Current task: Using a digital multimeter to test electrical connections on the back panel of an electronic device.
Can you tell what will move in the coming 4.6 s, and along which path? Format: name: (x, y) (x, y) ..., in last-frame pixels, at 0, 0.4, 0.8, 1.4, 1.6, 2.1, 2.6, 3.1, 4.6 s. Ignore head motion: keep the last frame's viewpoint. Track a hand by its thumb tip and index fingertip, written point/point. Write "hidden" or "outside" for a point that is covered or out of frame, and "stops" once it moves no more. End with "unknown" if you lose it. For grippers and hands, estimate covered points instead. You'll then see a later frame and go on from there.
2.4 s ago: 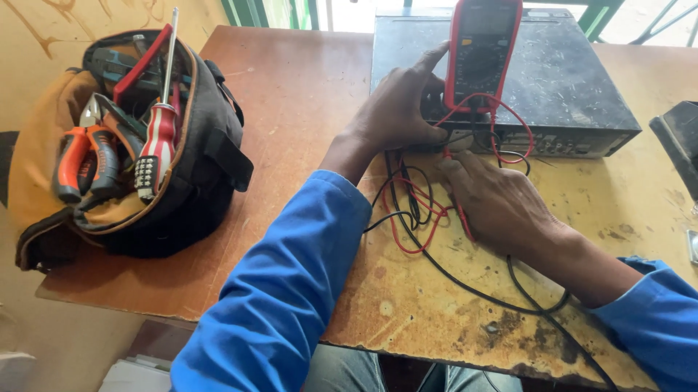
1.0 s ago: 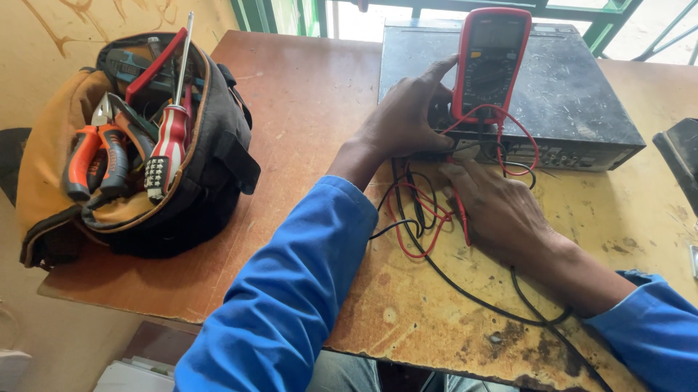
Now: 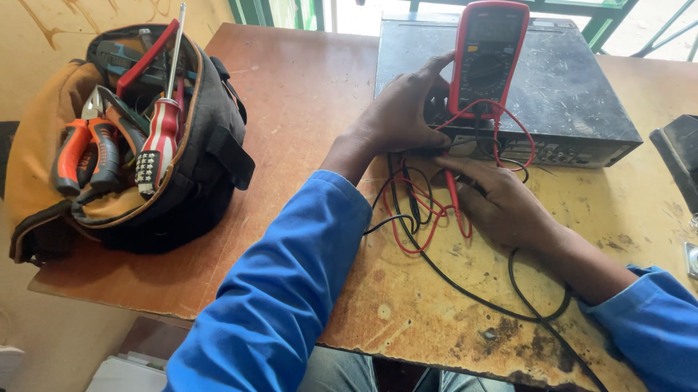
right hand: (460, 186)/(439, 159) (454, 189)/(438, 159) (451, 194)/(437, 160) (448, 192)/(439, 158) (446, 193)/(436, 161) (455, 187)/(436, 161) stops

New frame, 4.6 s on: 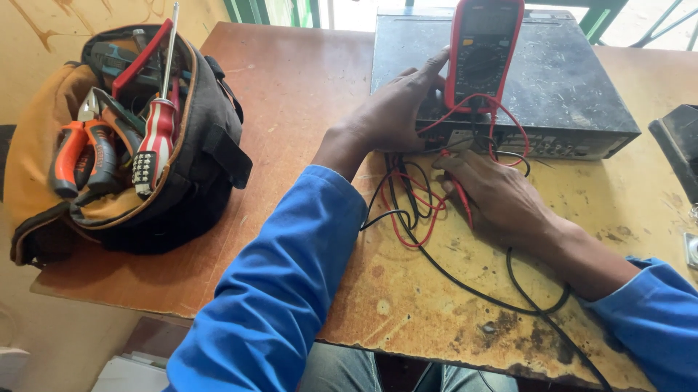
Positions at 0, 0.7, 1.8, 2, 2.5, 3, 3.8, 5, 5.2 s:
red digital multimeter: (482, 53) (482, 53) (488, 54) (490, 53) (493, 54) (497, 55) (540, 63) (534, 55) (506, 38)
left hand: (429, 141)/(450, 43) (437, 140)/(456, 50) (436, 147)/(454, 51) (437, 147)/(456, 51) (447, 149)/(456, 49) (431, 150)/(457, 49) (442, 143)/(462, 43) (527, 66)/(514, 51) (487, 43)/(487, 35)
right hand: (446, 182)/(436, 165) (447, 184)/(442, 173) (448, 189)/(442, 174) (448, 188)/(444, 173) (449, 186)/(445, 176) (451, 187)/(445, 176) (445, 179)/(445, 168) (462, 195)/(434, 163) (453, 190)/(432, 164)

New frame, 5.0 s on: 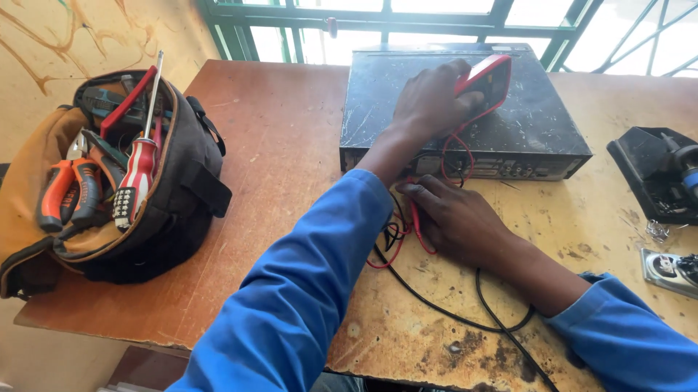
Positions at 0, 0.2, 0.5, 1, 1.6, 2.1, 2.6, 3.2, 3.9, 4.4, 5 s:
red digital multimeter: (483, 89) (454, 76) (424, 77) (424, 79) (419, 82) stops
left hand: (478, 99)/(468, 85) (438, 81)/(440, 72) (411, 91)/(401, 84) (413, 103)/(400, 86) (412, 173)/(393, 114) (417, 176)/(387, 125) (400, 181)/(385, 131) (408, 181)/(389, 130) (404, 171)/(388, 132) (408, 170)/(387, 131) (413, 167)/(384, 133)
right hand: (426, 218)/(398, 189) (417, 214)/(397, 190) (416, 212)/(400, 189) (418, 194)/(395, 184) (407, 193)/(413, 193) (402, 193)/(412, 207) (405, 192)/(415, 214) (409, 192)/(413, 207) (405, 199)/(411, 208) stops

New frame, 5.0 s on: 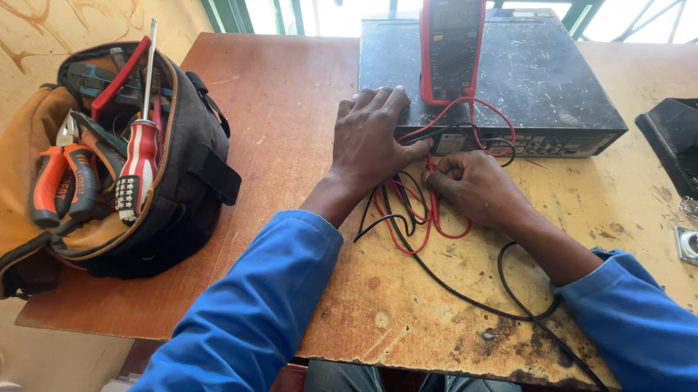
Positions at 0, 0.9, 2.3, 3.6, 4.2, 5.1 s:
left hand: (438, 146)/(405, 110) (433, 160)/(407, 106) (450, 87)/(426, 50) (452, 95)/(430, 50) (447, 97)/(431, 53) (442, 102)/(435, 63)

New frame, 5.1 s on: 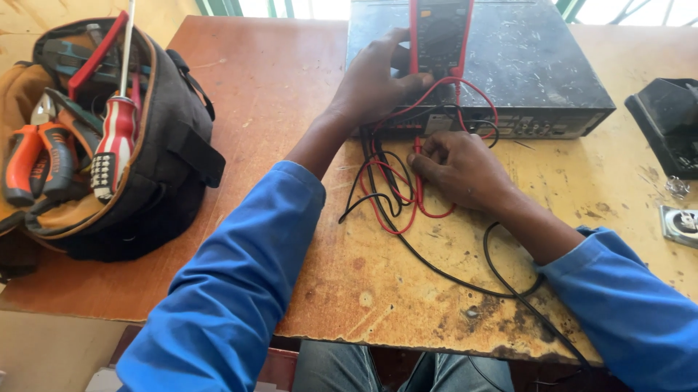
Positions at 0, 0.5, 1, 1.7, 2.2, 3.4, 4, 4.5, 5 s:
right hand: (409, 157)/(425, 170) (409, 158)/(428, 171) (409, 159)/(427, 171) (409, 159)/(428, 172) (409, 159)/(427, 172) (421, 159)/(434, 174) (418, 162)/(433, 177) (420, 163)/(428, 152) (422, 157)/(420, 147)

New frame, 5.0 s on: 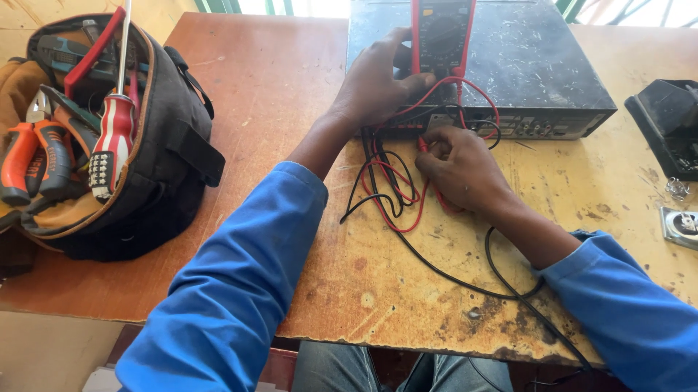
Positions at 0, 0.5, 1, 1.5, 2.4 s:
red test probe with lead: (430, 168) (435, 173) (435, 172) (446, 162) (460, 136)
right hand: (422, 157)/(420, 147) (421, 153)/(417, 142) (424, 161)/(409, 144) (431, 146)/(415, 141) (440, 133)/(427, 124)

